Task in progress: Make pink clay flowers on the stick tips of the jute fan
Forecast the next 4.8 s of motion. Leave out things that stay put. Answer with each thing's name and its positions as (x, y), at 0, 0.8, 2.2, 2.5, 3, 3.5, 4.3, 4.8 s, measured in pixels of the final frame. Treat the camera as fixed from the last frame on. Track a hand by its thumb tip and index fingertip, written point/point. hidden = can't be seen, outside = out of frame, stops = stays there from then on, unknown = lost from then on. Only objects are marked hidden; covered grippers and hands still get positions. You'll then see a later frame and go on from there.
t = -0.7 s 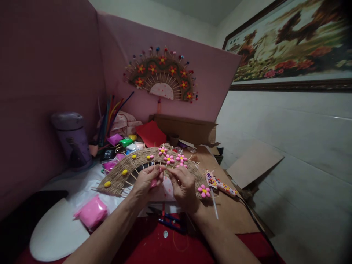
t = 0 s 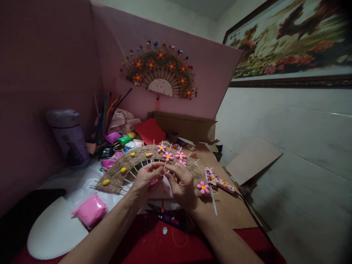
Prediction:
left hand: (166, 168)/(164, 165) (167, 168)/(165, 175) (166, 165)/(164, 176) (167, 168)/(165, 175) (167, 167)/(164, 174) (167, 167)/(165, 174) (166, 167)/(163, 175) (165, 167)/(164, 172)
right hand: (167, 174)/(163, 167) (168, 173)/(164, 168) (169, 172)/(165, 171) (168, 173)/(166, 171) (168, 172)/(167, 173) (169, 172)/(168, 173) (169, 172)/(167, 171) (170, 171)/(167, 167)

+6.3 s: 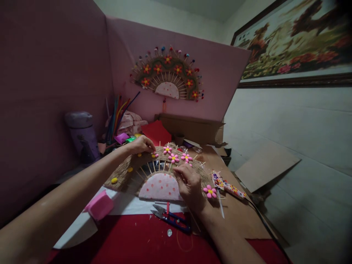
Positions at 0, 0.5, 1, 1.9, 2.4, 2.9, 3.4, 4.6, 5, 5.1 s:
pink clay lump: hidden hidden hidden hidden hidden hidden hidden hidden (152, 163) (161, 172)
left hand: (154, 152)/(156, 151) (154, 152)/(155, 151) (155, 153)/(157, 153) (148, 151)/(154, 153) (150, 151)/(154, 152) (153, 153)/(154, 153) (152, 159)/(157, 158) (152, 158)/(155, 157) (158, 142)/(163, 148) (164, 148)/(171, 156)
right hand: (176, 173)/(172, 171) (176, 174)/(172, 171) (176, 174)/(171, 172) (161, 191)/(161, 181) (163, 188)/(164, 184) (163, 188)/(164, 184) (164, 187)/(164, 185) (163, 187)/(164, 185) (171, 177)/(166, 174) (174, 177)/(172, 168)

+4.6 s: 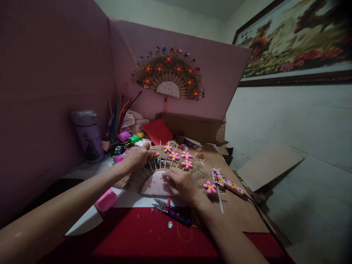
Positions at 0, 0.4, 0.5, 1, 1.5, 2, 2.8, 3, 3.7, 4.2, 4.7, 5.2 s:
pink clay lump: hidden (153, 159) (162, 167) (174, 166) (172, 167) (167, 166) (168, 166) (168, 166) (164, 177) (164, 179) stops
left hand: (153, 155)/(156, 154) (159, 139)/(164, 145) (165, 145)/(171, 152) (174, 154)/(179, 161) (174, 164)/(169, 161) (176, 165)/(172, 163) (172, 167)/(169, 161) (173, 167)/(170, 161) (172, 162)/(170, 169) (173, 163)/(168, 174) stops
right hand: (164, 183)/(165, 180) (171, 173)/(167, 170) (174, 172)/(172, 164) (174, 169)/(172, 167) (174, 169)/(172, 169) (175, 168)/(172, 167) (172, 170)/(170, 167) (173, 170)/(169, 168) (175, 166)/(173, 164) (174, 168)/(173, 165) stops

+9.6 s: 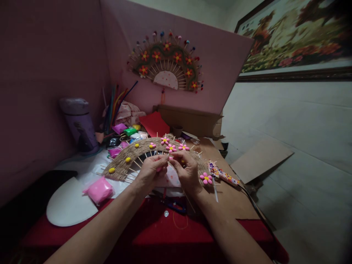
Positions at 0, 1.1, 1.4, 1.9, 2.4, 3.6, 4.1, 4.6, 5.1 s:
small pink clay petal: (171, 158) (169, 158) (169, 158) (170, 158) (170, 157) (146, 142) (148, 143) stops
left hand: (172, 156)/(163, 166) (171, 155)/(165, 164) (170, 155)/(165, 163) (171, 157)/(165, 164) (171, 157)/(165, 163) (146, 142)/(146, 141) stops
right hand: (171, 159)/(171, 157) (172, 159)/(172, 161) (172, 160)/(170, 159) (171, 159)/(170, 159) (174, 158)/(173, 155) (165, 167)/(162, 167) (164, 170)/(160, 169) stops

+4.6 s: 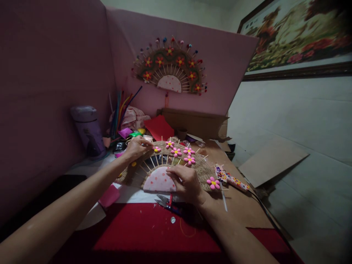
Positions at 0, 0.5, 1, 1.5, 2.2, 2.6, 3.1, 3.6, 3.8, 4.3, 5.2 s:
left hand: (153, 147)/(153, 145) (153, 147)/(153, 146) (149, 149)/(154, 149) (151, 151)/(153, 151) (146, 150)/(152, 148) (150, 152)/(153, 152) (154, 148)/(153, 149) (152, 147)/(158, 148) (159, 152)/(160, 151) (148, 150)/(151, 151) (173, 161)/(174, 160)

